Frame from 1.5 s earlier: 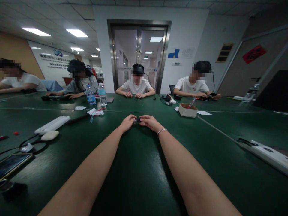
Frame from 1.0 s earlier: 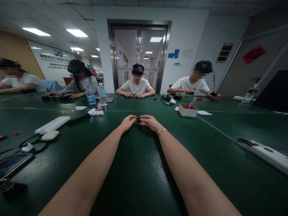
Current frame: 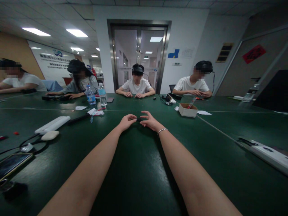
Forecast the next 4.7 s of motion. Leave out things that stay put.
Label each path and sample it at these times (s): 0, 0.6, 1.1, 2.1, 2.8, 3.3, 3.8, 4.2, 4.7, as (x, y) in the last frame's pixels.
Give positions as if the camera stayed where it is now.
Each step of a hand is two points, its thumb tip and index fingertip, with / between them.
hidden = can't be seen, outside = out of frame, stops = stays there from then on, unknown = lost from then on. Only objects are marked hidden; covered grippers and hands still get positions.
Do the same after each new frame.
right hand: (140, 121)/(142, 113) (139, 119)/(140, 117) (139, 119)/(141, 115) (140, 122)/(138, 119) stops

